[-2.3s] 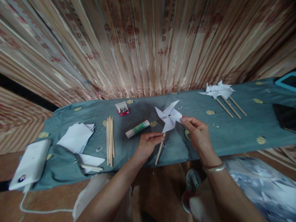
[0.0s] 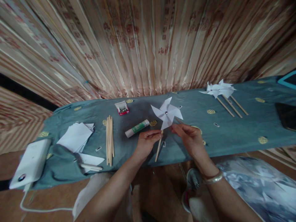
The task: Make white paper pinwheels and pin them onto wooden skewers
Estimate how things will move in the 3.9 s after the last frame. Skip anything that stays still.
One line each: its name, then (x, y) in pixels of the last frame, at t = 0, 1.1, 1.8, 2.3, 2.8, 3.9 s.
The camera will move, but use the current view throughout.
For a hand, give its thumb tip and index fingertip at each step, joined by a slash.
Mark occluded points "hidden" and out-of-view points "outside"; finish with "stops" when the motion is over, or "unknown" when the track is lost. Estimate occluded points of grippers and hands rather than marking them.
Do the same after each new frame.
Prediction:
white paper pinwheel on a wooden skewer: (166, 117) (168, 117) (167, 117) (167, 117) (167, 115) (212, 92)
left hand: (165, 135)/(162, 132) (167, 136)/(163, 133) (166, 135)/(164, 132) (166, 135)/(164, 133) (166, 134)/(163, 131) (164, 145)/(164, 142)
right hand: (172, 125)/(172, 132) (181, 121)/(182, 123) (172, 128)/(175, 131) (167, 129)/(170, 134) (165, 130)/(166, 133) (208, 119)/(211, 122)

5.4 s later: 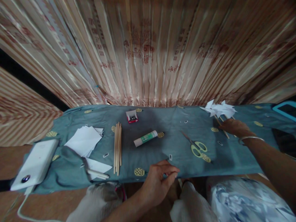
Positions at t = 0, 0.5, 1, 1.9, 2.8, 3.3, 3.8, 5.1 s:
white paper square: (83, 141) (83, 141) (83, 141) (83, 141) (83, 138) (82, 137) (79, 138) (179, 158)

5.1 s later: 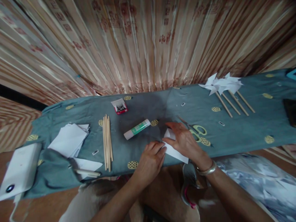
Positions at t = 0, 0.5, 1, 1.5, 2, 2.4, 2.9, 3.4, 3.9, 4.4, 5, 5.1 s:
white paper square: (175, 147) (174, 147) (173, 145) (177, 143) (175, 145) (175, 142) (174, 142) (173, 148) (170, 145) (168, 144) stops
left hand: (165, 155)/(168, 149) (163, 155)/(165, 152) (161, 155)/(161, 154) (165, 151)/(170, 140) (167, 150)/(170, 147) (166, 148)/(167, 145) (163, 148)/(165, 146) (158, 145)/(161, 144) (156, 144)/(159, 142) (159, 146)/(160, 146) (157, 145)/(158, 146) (157, 145)/(158, 145)
right hand: (163, 137)/(165, 125) (166, 130)/(164, 124) (172, 123)/(167, 121) (176, 126)/(171, 121) (176, 129)/(171, 124) (183, 132)/(178, 127) (187, 138)/(178, 132) (189, 140)/(179, 131) (169, 169)/(170, 147) (174, 150)/(172, 150) (173, 141)/(171, 142) (173, 140)/(171, 142)

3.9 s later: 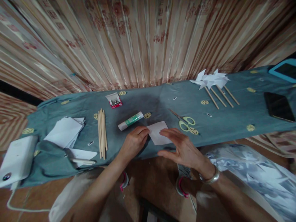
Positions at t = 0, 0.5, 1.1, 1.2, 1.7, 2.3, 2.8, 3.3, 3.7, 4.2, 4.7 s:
left hand: (147, 133)/(151, 132) (150, 135)/(151, 136) (148, 135)/(149, 136) (149, 135)/(150, 135) (149, 135)/(149, 134) (149, 135)/(149, 134) (149, 135)/(149, 134) (152, 137)/(154, 130) (160, 152)/(159, 136) (160, 154)/(159, 137) (157, 154)/(156, 138)
right hand: (158, 154)/(159, 135) (163, 138)/(162, 139) (163, 131)/(162, 133) (163, 130)/(161, 132) (162, 128)/(162, 131) (162, 128)/(161, 131) (162, 128)/(160, 130) (162, 127)/(160, 130) (162, 127)/(160, 129) (159, 129)/(160, 129) (162, 136)/(164, 126)

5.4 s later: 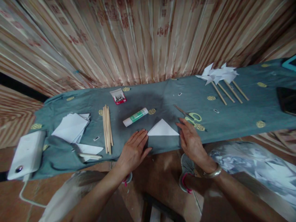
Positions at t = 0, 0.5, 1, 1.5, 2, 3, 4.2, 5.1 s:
left hand: (150, 148)/(150, 137) (155, 137)/(158, 125) (158, 134)/(163, 128) (157, 138)/(159, 136) (156, 144)/(159, 143) (163, 150)/(168, 139) (165, 156)/(165, 138) (163, 155)/(164, 138)
right hand: (181, 132)/(174, 124) (166, 134)/(167, 133) (166, 132)/(163, 135) (175, 136)/(167, 132) (175, 142)/(171, 141) (169, 132)/(171, 135) (168, 131)/(171, 134) (167, 136)/(169, 132)

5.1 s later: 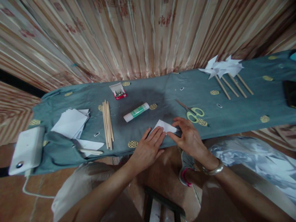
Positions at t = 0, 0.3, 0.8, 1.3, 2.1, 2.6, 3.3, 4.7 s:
white paper square: (164, 128) (164, 128) (162, 129) (162, 129) (164, 116) (157, 110) (144, 99) (154, 102)
green-handled scissors: (191, 111) (191, 111) (191, 111) (191, 111) (191, 111) (189, 111) (185, 111) (173, 127)
left hand: (164, 150)/(166, 134) (161, 150)/(162, 135) (149, 146)/(152, 139) (147, 140)/(147, 140) (165, 121)/(161, 130) (152, 110)/(148, 118) (141, 102)/(140, 101) (150, 104)/(148, 108)
right hand: (169, 131)/(171, 127) (167, 132)/(171, 127) (179, 129)/(177, 127) (171, 131)/(170, 125) (181, 117)/(178, 116) (192, 115)/(191, 111) (181, 116)/(174, 114) (170, 136)/(164, 130)

